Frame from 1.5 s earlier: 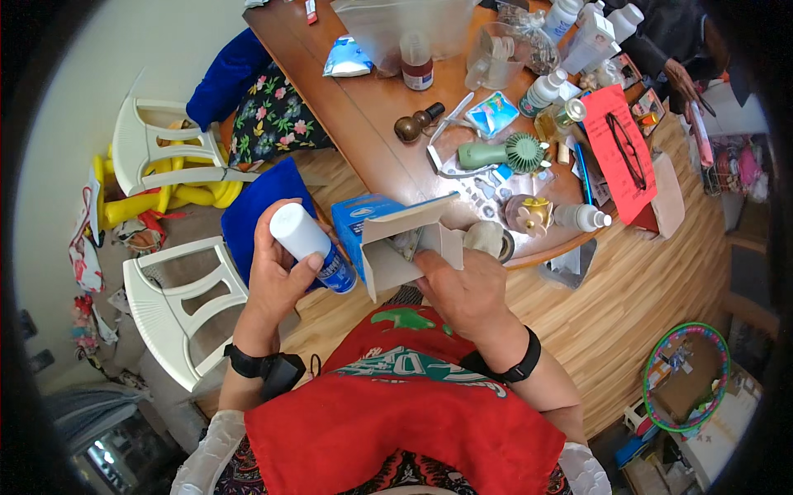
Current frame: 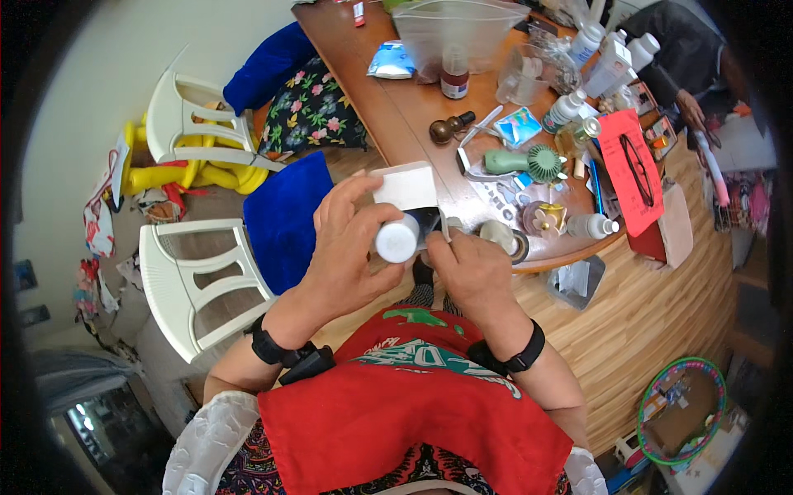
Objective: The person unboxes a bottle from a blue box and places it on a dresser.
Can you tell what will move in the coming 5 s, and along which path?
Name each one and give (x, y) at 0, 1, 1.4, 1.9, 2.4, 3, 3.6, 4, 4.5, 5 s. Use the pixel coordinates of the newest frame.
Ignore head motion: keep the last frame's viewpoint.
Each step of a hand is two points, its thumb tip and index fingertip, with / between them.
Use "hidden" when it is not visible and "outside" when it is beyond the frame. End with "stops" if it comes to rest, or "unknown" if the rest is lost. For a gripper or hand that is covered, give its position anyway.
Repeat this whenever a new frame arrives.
blue and white spray bottle with white cap: (401, 236) (405, 243) (397, 227) (392, 133) (420, 123) (417, 131) stops
blue cardboard box: (415, 213) (421, 213) (442, 217) (476, 236) (488, 241) (477, 238) (524, 259) (544, 292) (467, 261) (495, 266)
beige cleaning cloth: (496, 236) (505, 245) (508, 245) (478, 292) (486, 294) (472, 299) (468, 315) hidden hidden hidden
left hand: (397, 259)/(397, 216) (408, 261)/(403, 219) (396, 248)/(385, 202) (403, 142)/(388, 114) (430, 133)/(415, 101) (453, 285)/(463, 197) (492, 330)/(518, 224) (495, 331)/(543, 237) (417, 217)/(454, 211) (437, 205)/(468, 209)
right hand: (439, 254)/(437, 240) (453, 260)/(444, 242) (458, 261)/(460, 260) (492, 284)/(495, 275) (497, 289)/(504, 276) (485, 293)/(489, 274) (499, 272)/(509, 241) (516, 272)/(520, 241) (517, 312)/(562, 265) (546, 327)/(572, 278)

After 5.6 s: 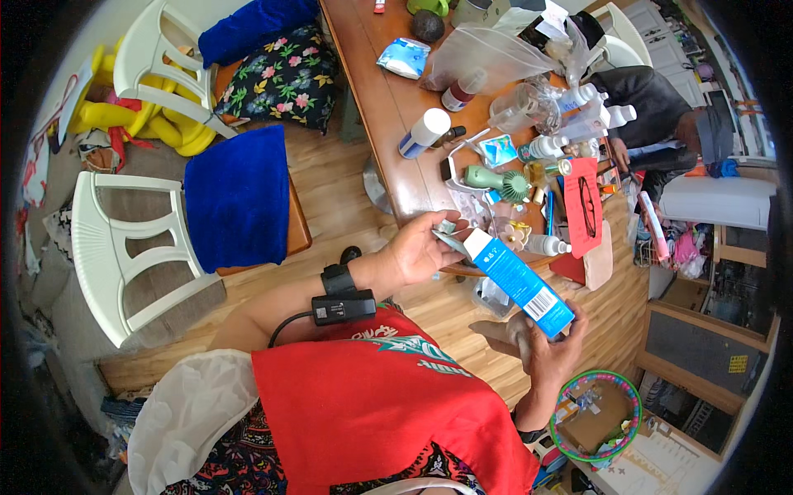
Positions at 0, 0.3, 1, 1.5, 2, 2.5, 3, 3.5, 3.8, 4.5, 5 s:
blue cardboard box: (517, 282) (526, 273) (523, 272) (525, 325) (508, 277) (499, 266) (538, 265) (547, 305) (525, 347) (541, 289) (518, 238)
beige cleaning cloth: (506, 335) (496, 329) (479, 321) (467, 328) (484, 333) (510, 330) (518, 334) (478, 330) (470, 331) (468, 332) (446, 301)
pale green cream tube with black cap: (451, 239) (446, 229) (436, 231) (431, 253) (424, 260) (428, 271) (425, 262) (426, 266) (425, 270) (412, 265) (380, 254)
dark red tube with gold cap: hidden hidden hidden hidden hidden hidden (456, 227) (464, 240) (462, 247) (446, 239) (412, 219)
small squeezed white and green tube: hidden hidden (421, 197) (426, 212) (429, 214) (434, 213) (439, 213) (452, 219) (452, 221) (435, 215) (397, 195)
left hand: (438, 213)/(455, 215) (427, 205)/(434, 197) (409, 182)/(429, 187) (418, 192)/(438, 203) (421, 192)/(443, 208) (439, 198)/(451, 219) (431, 185)/(448, 209) (450, 189)/(459, 214) (453, 192)/(460, 220) (432, 185)/(444, 213) (391, 162)/(407, 193)
right hand: (531, 320)/(566, 303) (526, 310)/(551, 297) (513, 317)/(526, 295) (505, 325)/(511, 304) (513, 325)/(532, 303) (521, 311)/(557, 281) (542, 316)/(573, 295) (526, 327)/(508, 303) (527, 326)/(516, 307) (513, 324)/(498, 293) (502, 287)/(470, 263)

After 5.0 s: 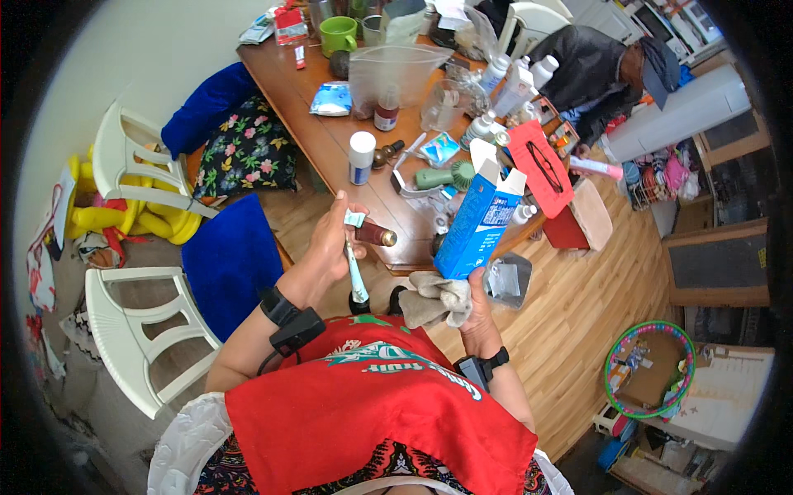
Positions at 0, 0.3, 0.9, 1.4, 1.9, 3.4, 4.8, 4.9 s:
blue cardboard box: (480, 219) (451, 210) (430, 202) (427, 201) (418, 193) (445, 197) stops
beige cleaning cloth: (435, 301) (425, 286) (408, 279) (398, 284) (412, 270) (412, 270) (392, 176) (392, 176)
pale green cream tube with black cap: (356, 273) (336, 272) (337, 268) (330, 270) (330, 264) (353, 279) (385, 283) (387, 283)
dark red tube with gold cap: (374, 234) (348, 229) (348, 225) (340, 227) (334, 221) (320, 249) (386, 243) (386, 243)
small squeezed white and green tube: (354, 218) (326, 216) (327, 214) (319, 217) (313, 212) (330, 218) (360, 241) (362, 241)
left hand: (339, 192)/(363, 213) (308, 193)/(333, 210) (310, 191)/(335, 207) (301, 194)/(325, 210) (292, 190)/(319, 204) (314, 196)/(339, 212) (338, 226)/(359, 234) (341, 226)/(362, 235)
right hand: (481, 269)/(448, 259) (442, 259)/(434, 243) (420, 247)/(418, 235) (428, 246)/(409, 241) (411, 244)/(422, 227) (415, 257)/(432, 236) (393, 301)/(389, 296) (395, 303)/(389, 297)

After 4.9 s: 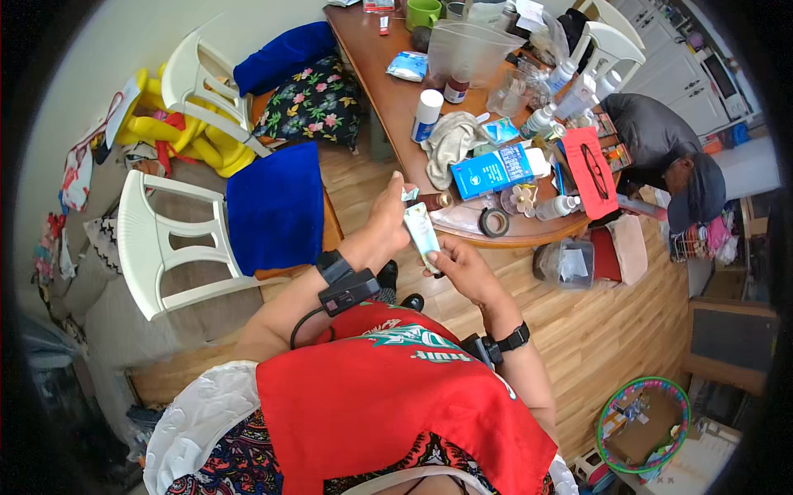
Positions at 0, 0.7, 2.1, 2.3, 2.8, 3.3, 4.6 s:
pale green cream tube with black cap: (424, 236) (497, 245) (514, 282) (514, 286) (517, 289) (557, 298) (561, 312)
dark red tube with gold cap: (432, 200) (446, 229) (512, 261) (516, 274) (513, 278) (558, 287) (560, 303)
small squeezed white and green tube: (410, 193) (429, 213) (465, 253) (465, 252) (491, 275) (537, 282) (570, 296)
left hand: (394, 173)/(411, 188) (417, 190)/(427, 204) (459, 239)/(478, 232) (465, 252)/(478, 229) (488, 274)/(500, 236) (513, 266)/(517, 267) (556, 289)/(552, 286)
right hand: (427, 255)/(423, 249) (472, 239)/(474, 230) (495, 272)/(498, 257) (494, 276)/(497, 268) (486, 273)/(502, 268) (540, 281)/(542, 279) (553, 299)/(548, 293)

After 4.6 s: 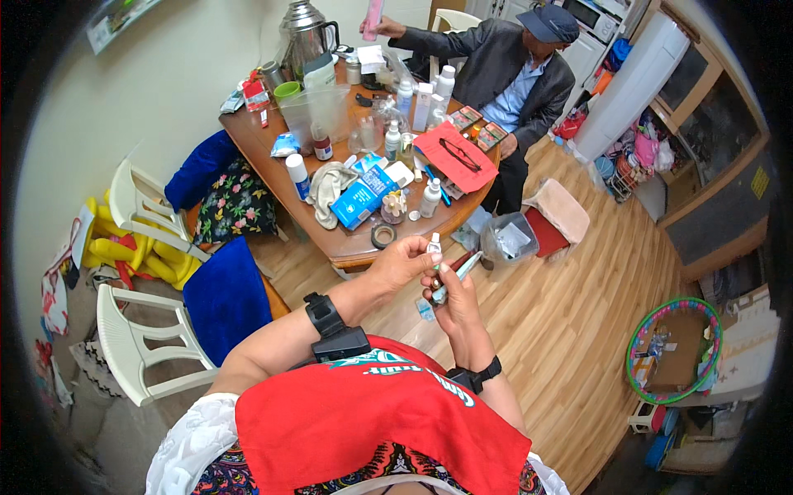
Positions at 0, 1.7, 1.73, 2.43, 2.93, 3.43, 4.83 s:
blue cardboard box: (368, 196) (368, 196) (368, 196) (381, 184) (354, 211) (326, 236) (285, 229)
pale green cream tube with black cap: (460, 273) (468, 261) (469, 261) (457, 244) (432, 229) (374, 221) (298, 239)
dark red tube with gold cap: (454, 266) hidden hidden (449, 235) (430, 217) (367, 205) (294, 227)
small squeezed white and green tube: (435, 246) (346, 159) stops
left hand: (437, 255)/(436, 255) (354, 182)/(356, 177) (356, 180)/(357, 175) (369, 213)/(359, 173) (331, 234)/(335, 194) (311, 261)/(305, 217) (268, 250)/(266, 213)
right hand: (442, 265)/(440, 264) (467, 249)/(472, 246) (467, 251)/(472, 247) (466, 238)/(469, 239) (444, 223)/(452, 214) (375, 226)/(389, 213) (317, 246)/(302, 229)

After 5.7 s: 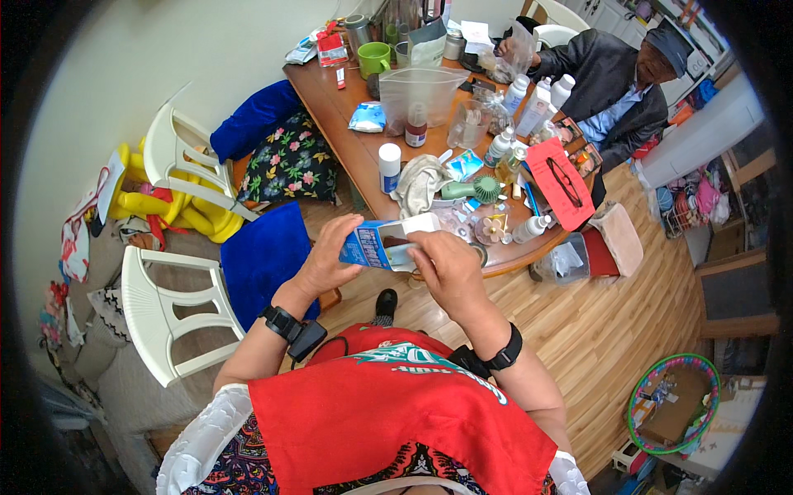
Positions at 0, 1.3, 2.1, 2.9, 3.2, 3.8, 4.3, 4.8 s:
blue and white spray bottle with white cap: (389, 168) (391, 169) (411, 213) (380, 209) (394, 224) (410, 233) (430, 250) (511, 199)
blue cardboard box: (382, 244) (331, 213) (348, 208) (361, 223) (364, 235) (380, 250) (382, 247) (424, 205)
pale green cream tube with black cap: (401, 251) (359, 223) hidden hidden hidden hidden hidden hidden
left hand: (356, 264)/(358, 221) (304, 236)/(299, 195) (324, 229)/(320, 186) (360, 256)/(344, 200) (361, 261)/(343, 207) (379, 285)/(359, 225) (363, 268)/(363, 216) (383, 216)/(436, 174)
right hand: (415, 250)/(418, 238) (392, 170)/(392, 149) (441, 238)/(462, 207) (397, 233)/(413, 175) (412, 283)/(415, 256) (401, 290)/(406, 280) (425, 281)/(441, 236) (529, 237)/(493, 213)

